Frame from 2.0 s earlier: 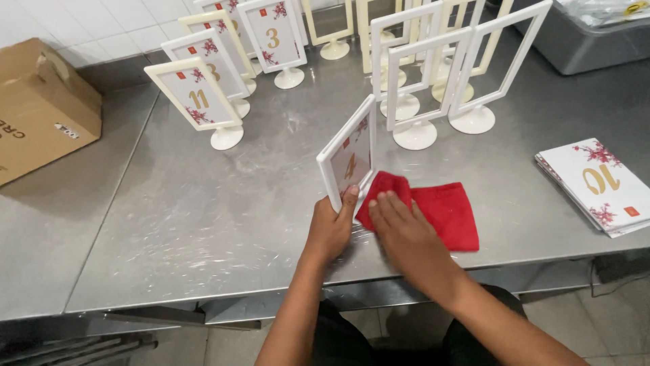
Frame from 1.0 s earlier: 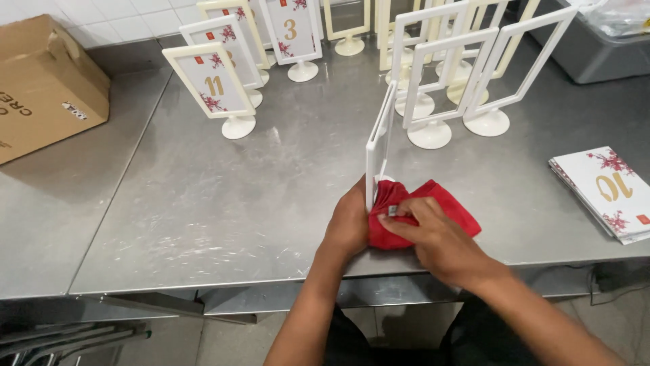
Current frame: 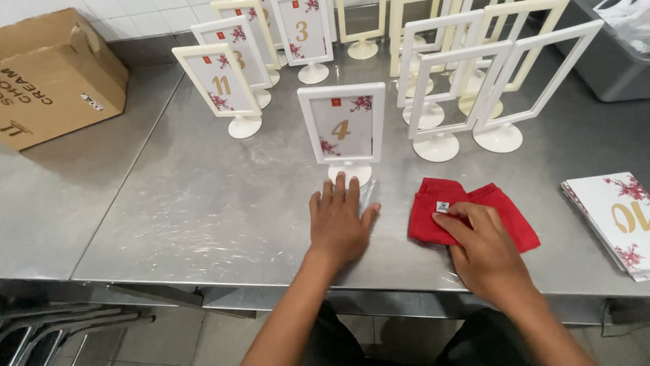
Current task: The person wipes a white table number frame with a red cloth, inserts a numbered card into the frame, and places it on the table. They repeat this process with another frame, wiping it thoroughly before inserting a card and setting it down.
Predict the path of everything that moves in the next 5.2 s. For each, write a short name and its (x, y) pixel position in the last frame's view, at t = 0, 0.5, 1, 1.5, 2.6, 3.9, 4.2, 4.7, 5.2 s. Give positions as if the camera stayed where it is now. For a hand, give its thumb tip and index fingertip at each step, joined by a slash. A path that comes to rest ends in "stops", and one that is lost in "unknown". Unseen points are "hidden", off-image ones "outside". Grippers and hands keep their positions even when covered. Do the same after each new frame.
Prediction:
white table number frame with card 4: (342, 128) (299, 53) (294, 32) (292, 33) (309, 57) stops
red cloth: (469, 215) (471, 209) (475, 207) (477, 208) (514, 317) (503, 246) (492, 218) (455, 228) (449, 232)
empty cream table number frame: (362, 16) (362, 16) (362, 16) (362, 16) outside (379, 176) (387, 169) stops
left hand: (375, 204)/(353, 179) (329, 132)/(317, 114) (320, 116)/(311, 98) (321, 116)/(308, 99) (385, 67)/(367, 46) (401, 252)/(394, 220) (390, 255)/(373, 232) (388, 203)/(373, 200) (387, 199)/(387, 189)
right hand: (456, 241)/(437, 216) (448, 234)/(434, 206) (452, 238)/(435, 204) (451, 240)/(437, 205) (446, 329)/(449, 306) (474, 270)/(461, 237) (473, 242)/(458, 210) (420, 239)/(404, 208) (413, 248)/(392, 226)

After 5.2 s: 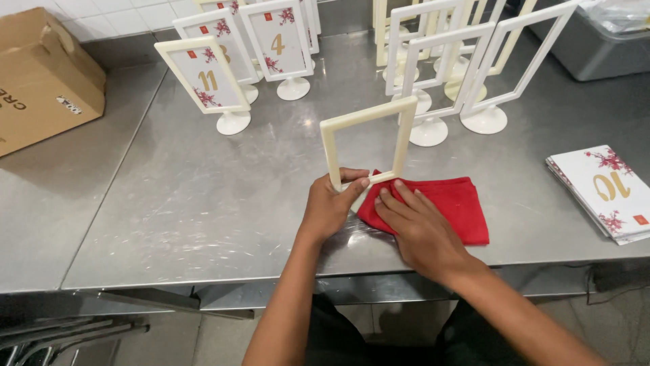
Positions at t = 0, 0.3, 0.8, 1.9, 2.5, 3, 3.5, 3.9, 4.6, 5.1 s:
red cloth: (429, 208) (422, 227) (426, 222) (435, 202) (431, 202) (419, 216) (402, 224) (405, 229) (400, 220) (408, 221)
right hand: (397, 226)/(376, 207) (397, 247)/(371, 232) (388, 236)/(370, 211) (394, 221)/(379, 204) (393, 209)/(378, 193) (382, 239)/(365, 214) (355, 236)/(346, 211) (367, 241)/(358, 213) (346, 226)/(341, 208) (351, 228)/(345, 209)

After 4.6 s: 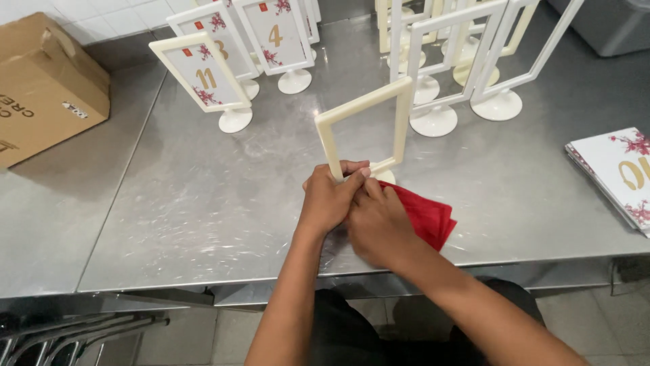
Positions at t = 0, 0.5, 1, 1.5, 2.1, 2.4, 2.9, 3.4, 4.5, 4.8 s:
red cloth: (408, 219) (416, 220) (451, 197) (452, 189) (480, 205) (456, 228) (449, 198) (432, 183) (435, 221) (437, 215)
empty cream table number frame: (365, 133) (370, 138) (370, 137) (369, 136) (365, 160) (360, 155) stops
left hand: (370, 172)/(370, 165) (372, 175)/(373, 168) (372, 174)/(374, 168) (373, 174)/(373, 168) (363, 172)/(349, 160) (364, 168)/(351, 167) (372, 161)/(367, 167) stops
right hand: (352, 225)/(346, 207) (357, 228)/(351, 209) (406, 210)/(392, 186) (399, 200)/(388, 179) (424, 203)/(411, 185) (406, 244)/(395, 220) (401, 216)/(386, 193) (390, 195)/(374, 185) (399, 242)/(376, 221) (399, 231)/(377, 206)

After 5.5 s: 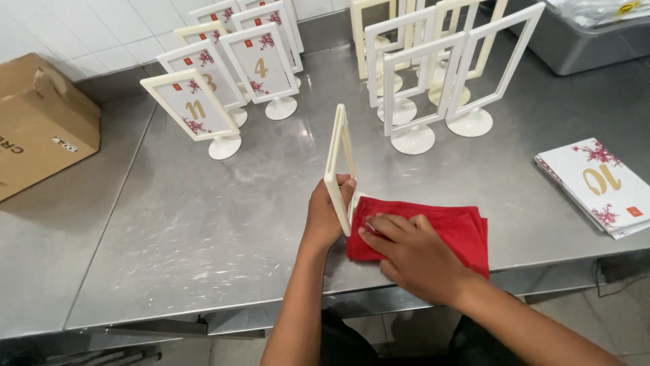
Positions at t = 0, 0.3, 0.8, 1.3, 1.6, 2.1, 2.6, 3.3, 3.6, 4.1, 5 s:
red cloth: (420, 234) (417, 196) (428, 196) (430, 196) (410, 187) (390, 236) (394, 236) (405, 184) (435, 209) (424, 215) (423, 223)
right hand: (384, 254)/(363, 235) (378, 214)/(363, 208) (402, 216)/(376, 212) (406, 217)/(383, 217) (378, 210)/(366, 211) (347, 265)/(332, 247) (357, 263)/(340, 248) (368, 207)/(359, 206) (406, 232)/(382, 220) (387, 239)/(364, 223) (389, 255)/(369, 236)

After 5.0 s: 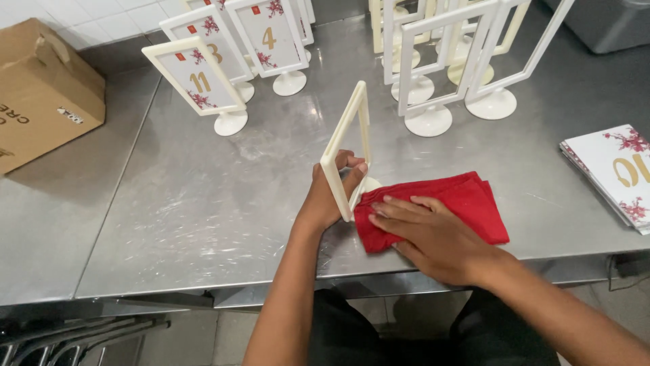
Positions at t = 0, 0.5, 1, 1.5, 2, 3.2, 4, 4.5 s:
red cloth: (433, 211) (422, 169) (414, 162) (415, 164) (412, 216) (438, 194) (421, 171) (428, 177)
left hand: (365, 167)/(363, 165) (366, 166)/(362, 163) (365, 164)/(362, 160) (364, 165)/(362, 162) (363, 163)/(350, 153) (363, 164)/(357, 160) (361, 165)/(360, 163) (362, 166)/(361, 164)
right hand: (395, 243)/(376, 223) (380, 198)/(363, 195) (371, 189)/(357, 186) (375, 190)/(357, 187) (377, 254)/(354, 234) (398, 216)/(383, 197) (376, 195)/(365, 192) (390, 202)/(369, 192)

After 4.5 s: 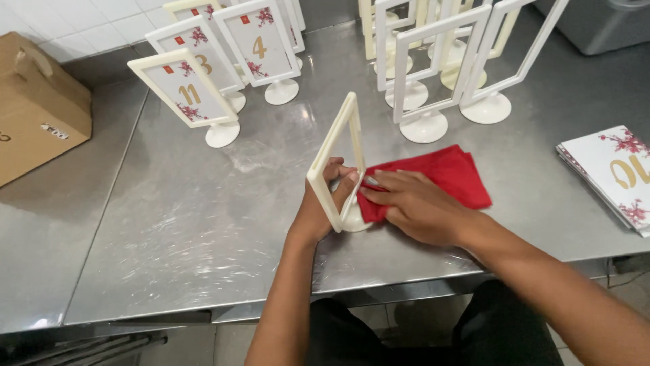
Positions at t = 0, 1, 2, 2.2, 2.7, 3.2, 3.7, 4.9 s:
red cloth: (427, 183) (434, 209) (434, 203) (412, 178) (421, 182) (447, 208) (431, 204) (414, 217)
right hand: (389, 210)/(367, 200) (401, 241)/(374, 221) (397, 223)/(373, 204) (369, 201)/(357, 196) (380, 208)/(363, 201) (411, 236)/(382, 215) (388, 233)/(366, 209) (365, 234)/(355, 210)

